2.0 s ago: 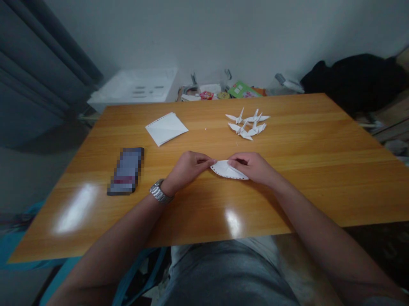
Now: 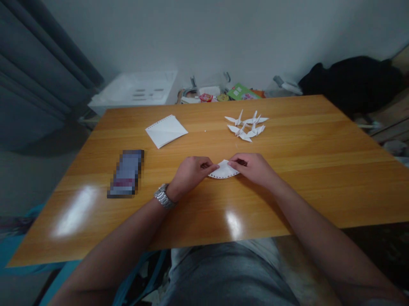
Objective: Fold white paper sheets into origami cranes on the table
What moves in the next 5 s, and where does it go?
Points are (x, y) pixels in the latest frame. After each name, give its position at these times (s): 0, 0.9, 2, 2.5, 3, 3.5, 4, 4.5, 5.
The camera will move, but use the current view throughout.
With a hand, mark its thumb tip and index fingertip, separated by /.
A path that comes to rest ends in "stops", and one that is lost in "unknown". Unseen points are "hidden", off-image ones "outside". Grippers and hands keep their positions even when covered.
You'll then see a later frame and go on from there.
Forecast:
partly folded white origami paper: (223, 170) (220, 178) (219, 184) (221, 170) (223, 163) (224, 170) (224, 169) (225, 165) (224, 163)
left hand: (218, 167)/(213, 172) (218, 168)/(217, 171) (221, 172)/(221, 173) (216, 162)/(212, 162) (219, 164)/(213, 163) (221, 165)/(221, 162) (221, 165)/(222, 163) (220, 164)/(222, 160) (220, 160)/(220, 158)
right hand: (229, 163)/(228, 167) (227, 169)/(226, 172) (227, 169)/(226, 173) (228, 161)/(226, 162) (230, 162)/(225, 156) (226, 164)/(221, 163) (227, 164)/(223, 163) (228, 162)/(225, 159) (228, 161)/(225, 158)

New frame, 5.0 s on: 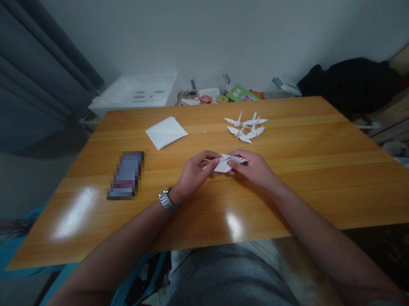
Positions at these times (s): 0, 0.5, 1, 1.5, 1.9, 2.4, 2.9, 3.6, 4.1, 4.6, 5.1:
right hand: (228, 162)/(225, 159) (228, 161)/(225, 158) (226, 165)/(223, 163) (225, 165)/(222, 165) (228, 161)/(224, 162) (228, 160)/(224, 164) (231, 157)/(232, 158) (230, 159)/(231, 160) (230, 158)/(231, 163) (235, 153)/(231, 162) (229, 161)/(228, 167)

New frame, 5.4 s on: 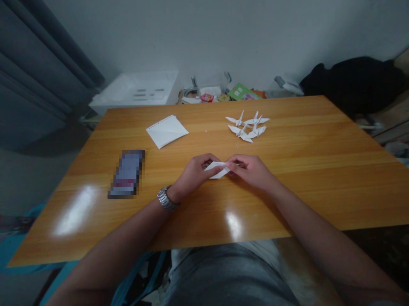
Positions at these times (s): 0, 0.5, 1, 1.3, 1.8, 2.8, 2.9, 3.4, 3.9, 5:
partly folded white origami paper: (218, 170) (219, 168) (219, 171) (219, 173) (219, 168) (216, 163) (217, 163) (220, 169) (222, 170) (229, 167)
left hand: (223, 168)/(220, 166) (221, 163)/(217, 163) (221, 164)/(218, 165) (223, 167)/(220, 168) (220, 163)/(218, 164) (214, 158)/(211, 160) (214, 158)/(212, 160) (218, 162)/(216, 165) (221, 165)/(222, 165) (214, 159)/(220, 148)

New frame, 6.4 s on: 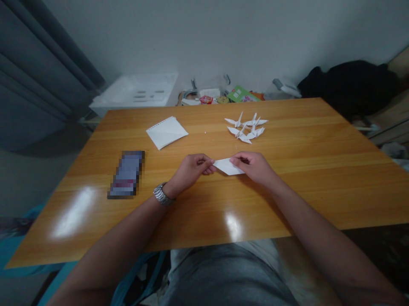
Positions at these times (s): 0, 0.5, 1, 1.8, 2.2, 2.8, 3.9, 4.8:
partly folded white origami paper: (229, 167) (226, 163) (225, 161) (220, 166) (220, 168) (217, 171) stops
left hand: (216, 161)/(214, 167) (213, 158)/(212, 162) (212, 163)/(214, 161) (215, 169)/(217, 164) (217, 177)/(219, 163) (211, 167)/(211, 169) (218, 185)/(221, 177) (216, 172)/(214, 172)
right hand: (230, 160)/(230, 164) (229, 162)/(229, 160) (232, 163)/(228, 161) (226, 170)/(224, 167) (226, 169)/(220, 166) (224, 170)/(219, 171) (223, 182)/(220, 180) (223, 178)/(219, 171)

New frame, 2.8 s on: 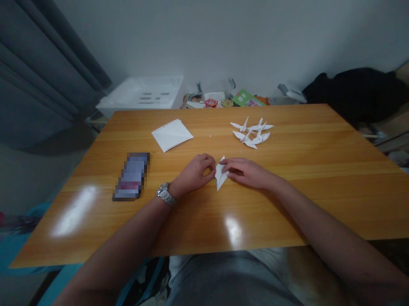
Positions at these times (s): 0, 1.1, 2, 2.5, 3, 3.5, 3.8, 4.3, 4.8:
partly folded white origami paper: (221, 174) (222, 177) (223, 176) (223, 174) (224, 172) (223, 166) (222, 164) (225, 167) (225, 167)
left hand: (216, 171)/(215, 173) (223, 189)/(226, 182) (220, 176)/(219, 175) (219, 172)/(218, 175) (218, 167)/(215, 170) (217, 166)/(217, 161) (218, 160)/(218, 153) (216, 165)/(212, 160) (222, 163)/(222, 162)
right hand: (229, 174)/(223, 174) (228, 187)/(225, 184) (227, 183)/(224, 175) (227, 173)/(227, 174) (226, 167)/(228, 170) (227, 169)/(224, 160) (225, 169)/(227, 161) (228, 170)/(229, 168) (228, 165)/(224, 158)

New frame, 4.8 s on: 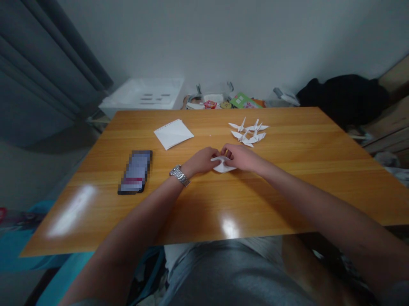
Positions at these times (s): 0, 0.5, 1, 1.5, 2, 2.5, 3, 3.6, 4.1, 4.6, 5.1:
right hand: (226, 163)/(222, 156) (225, 160)/(222, 157) (225, 162)/(223, 157) (226, 160)/(226, 157) (227, 162)/(227, 159) (223, 169)/(223, 158) (227, 163)/(227, 162) (228, 163)/(228, 161) (229, 162)/(229, 161) (227, 167)/(227, 163) (229, 164)/(229, 165)

